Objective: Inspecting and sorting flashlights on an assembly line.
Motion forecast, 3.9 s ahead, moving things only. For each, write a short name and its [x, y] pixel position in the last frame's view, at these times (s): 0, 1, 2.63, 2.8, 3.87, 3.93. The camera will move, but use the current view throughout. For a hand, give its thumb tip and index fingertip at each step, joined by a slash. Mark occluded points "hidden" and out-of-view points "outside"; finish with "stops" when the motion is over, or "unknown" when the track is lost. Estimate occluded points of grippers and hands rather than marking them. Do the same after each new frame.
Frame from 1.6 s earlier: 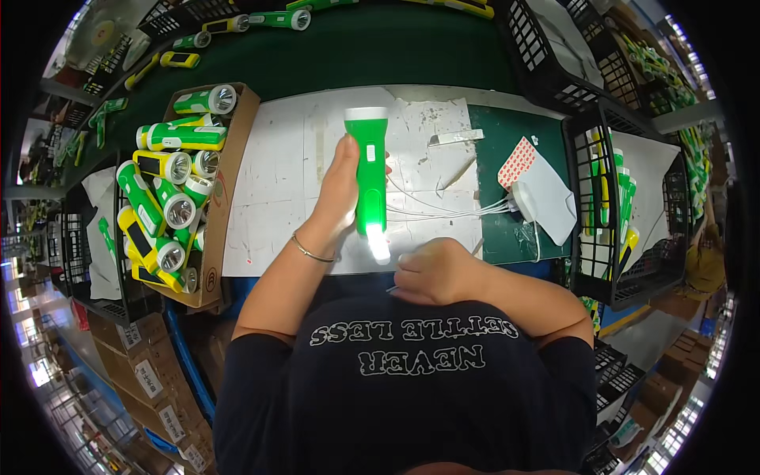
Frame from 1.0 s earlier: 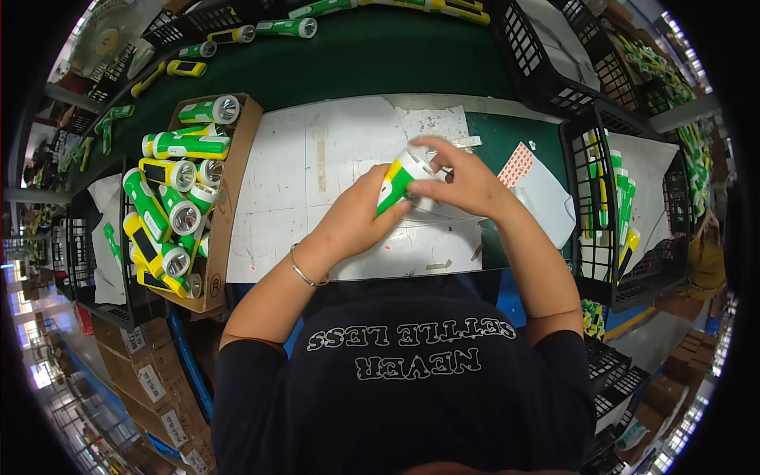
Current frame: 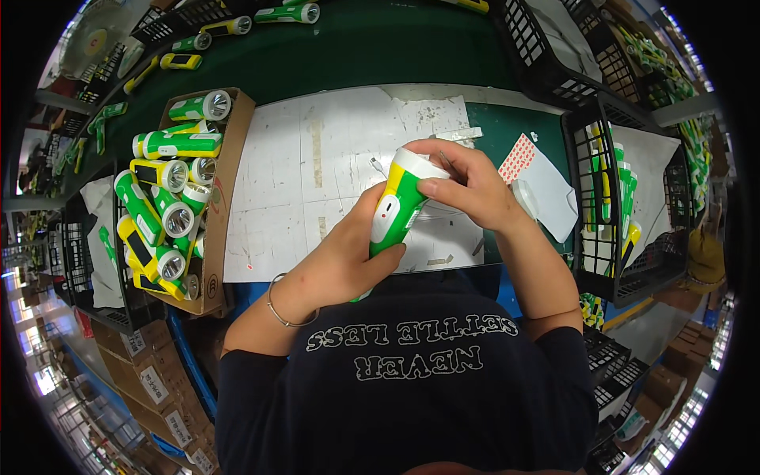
green and yellow flashlight: [393, 214] [246, 227] hidden hidden hidden hidden
green and yellow flashlight: hidden hidden [445, 10] [443, 18] [391, 176] [395, 178]
left hand: [400, 253]/[396, 184] [272, 273]/[239, 240] [288, 182]/[277, 163] [317, 176]/[312, 158] [380, 139]/[403, 147] [382, 141]/[405, 148]
right hand: [420, 185]/[406, 154] [339, 165]/[321, 115] [466, 18]/[469, 8] [444, 26]/[462, 22] [431, 199]/[410, 214] [432, 199]/[410, 214]

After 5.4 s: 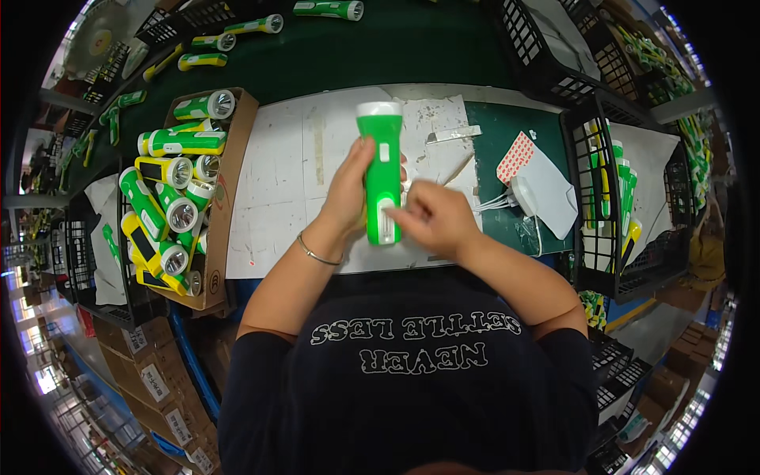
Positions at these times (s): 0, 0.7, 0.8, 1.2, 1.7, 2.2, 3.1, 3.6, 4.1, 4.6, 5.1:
green and yellow flashlight: [382, 173] [389, 186] [385, 189] [369, 176] [351, 169] [369, 165] [379, 161] [351, 145] [641, 165] [621, 161] [621, 161]
green and yellow flashlight: outside outside outside outside outside outside outside outside outside outside [425, 12]
left hand: [365, 140]/[387, 143] [346, 218]/[352, 184] [334, 223]/[336, 192] [377, 207]/[367, 173] [366, 195]/[343, 164] [375, 196]/[354, 156] [372, 184]/[350, 142] [336, 142]/[373, 125] [371, 161]/[372, 131] [345, 141]/[356, 132] [343, 142]/[353, 137]
right hand: [390, 243]/[418, 236] [428, 203]/[422, 145] [431, 205]/[424, 145] [390, 185]/[397, 163] [382, 175]/[388, 168] [396, 173]/[397, 169] [408, 179]/[409, 176] [400, 203]/[398, 179] [626, 177]/[631, 187] [498, 38]/[510, 29] [431, 36]/[450, 39]

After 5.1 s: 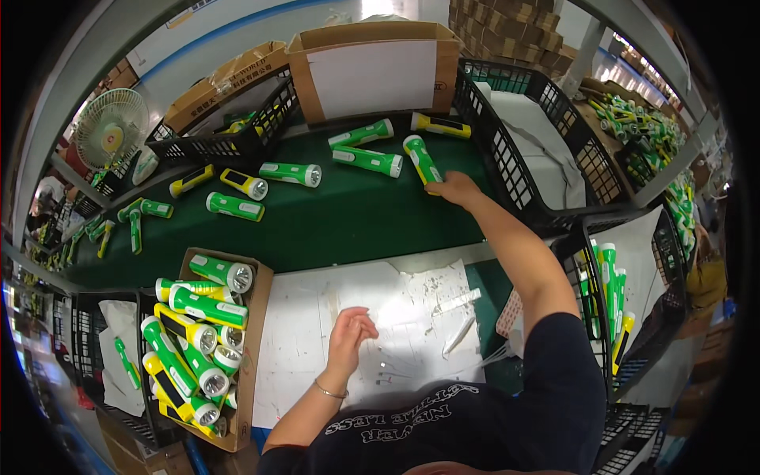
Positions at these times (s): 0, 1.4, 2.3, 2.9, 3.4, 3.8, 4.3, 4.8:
green and yellow flashlight: [423, 164] [406, 368] [412, 373] [381, 365] [372, 348] [363, 345] [361, 347] [383, 346]
white multi-head charging cable: [489, 359] [489, 359] [489, 359] [489, 359] [472, 363] [468, 361] [487, 365] [491, 366]
left hand: [357, 320]/[366, 311] [396, 340]/[406, 331] [395, 389]/[395, 357] [395, 380]/[382, 344] [383, 363]/[358, 330] [378, 360]/[353, 328] [378, 361]/[350, 329] [395, 365]/[369, 331]
right hand: [429, 189]/[446, 185] [418, 402]/[431, 399] [434, 384]/[423, 337] [396, 365]/[397, 343] [391, 359]/[395, 350] [385, 360]/[387, 347] [390, 357]/[390, 347] [408, 353]/[408, 345]

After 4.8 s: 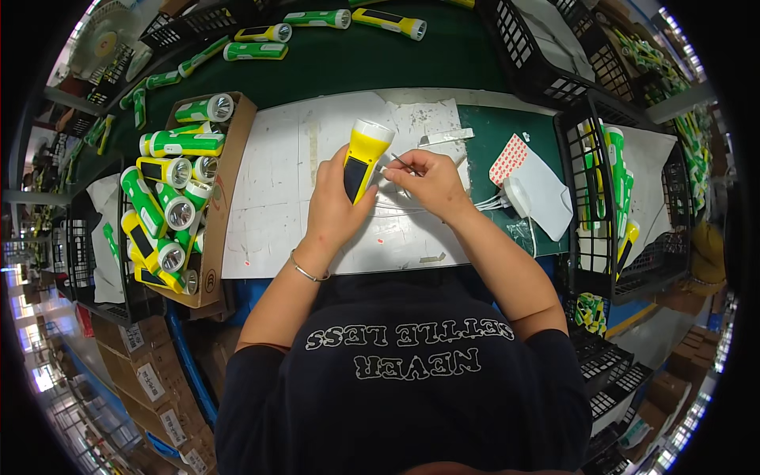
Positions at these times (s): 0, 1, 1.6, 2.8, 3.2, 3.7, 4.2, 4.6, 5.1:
green and yellow flashlight: [361, 169] [371, 161] [339, 159] [633, 168] [617, 154] stops
green and yellow flashlight: [389, 21] [389, 21] [389, 21] [389, 21] [389, 21] [410, 76] [354, 174] [366, 175] [416, 156]
white multi-head charging cable: [482, 205] [481, 206] [437, 206] stops
left hand: [373, 194]/[347, 150] [370, 182]/[349, 138] [325, 149]/[351, 133] [330, 150]/[333, 135] [351, 138]/[355, 126] [382, 133]/[361, 91] [346, 142]/[369, 153] [360, 143]/[378, 153] [402, 121]/[422, 129]
right hand: [388, 176]/[389, 172] [393, 174]/[396, 170] [394, 210]/[394, 178] [626, 186]/[649, 178] [493, 30]/[500, 11] [424, 53]/[452, 69] [415, 118]/[426, 135] [414, 181]/[416, 178] [440, 201]/[451, 200]

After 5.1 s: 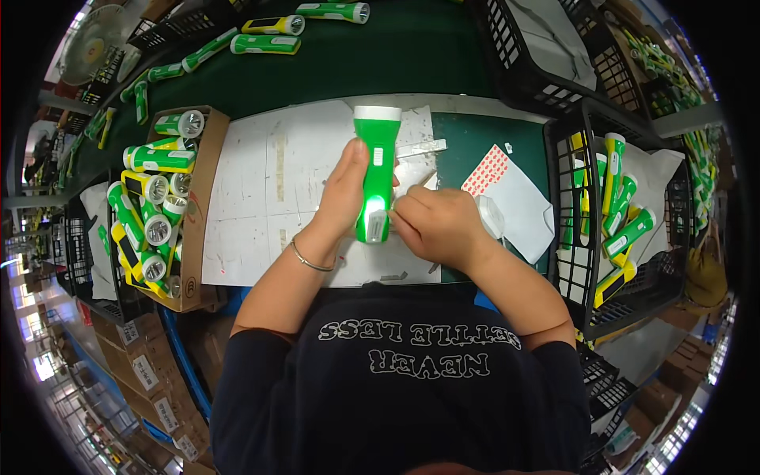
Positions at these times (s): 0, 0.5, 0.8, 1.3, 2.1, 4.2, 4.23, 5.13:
green and yellow flashlight: [376, 175] [365, 182] [329, 198] [334, 193] [312, 174] [313, 189] [310, 189] [302, 199]
white multi-head charging cable: [399, 225] [399, 225] [399, 225] [399, 225] [384, 226] [381, 232] stops
left hand: [356, 142]/[384, 146] [369, 159]/[377, 149] [333, 177]/[346, 167] [306, 222]/[304, 195] [319, 207]/[304, 176] [301, 192]/[325, 165] [299, 193]/[325, 168] [288, 197]/[311, 169]
right hand: [395, 226]/[406, 225] [389, 205]/[422, 216] [389, 161]/[398, 160] [366, 214]/[359, 155] [343, 191]/[347, 182] [413, 147]/[416, 135] [418, 149]/[418, 139] [366, 222]/[355, 221]

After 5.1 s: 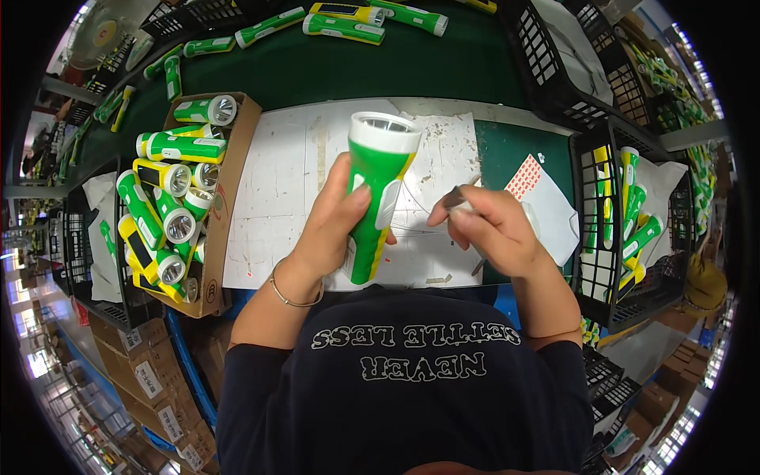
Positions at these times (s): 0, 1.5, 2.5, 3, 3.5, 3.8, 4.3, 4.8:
green and yellow flashlight: [375, 196] [403, 211] [405, 219] [403, 220] [405, 217] [405, 217] [405, 218] [397, 210]
small metal blade: [452, 199] [424, 240] [424, 248] [425, 246] [423, 246] [424, 245] [424, 246] [468, 220]
left hand: [368, 193]/[381, 166] [418, 256]/[397, 162] [421, 266]/[402, 171] [420, 263]/[402, 173] [418, 263]/[399, 173] [421, 263]/[400, 172] [422, 261]/[399, 173] [419, 253]/[393, 174]
right hand: [452, 222]/[435, 221] [424, 252]/[433, 274] [425, 261]/[436, 278] [428, 264]/[432, 276] [426, 259]/[436, 278] [426, 258]/[439, 277] [426, 257]/[437, 277] [461, 233]/[454, 240]

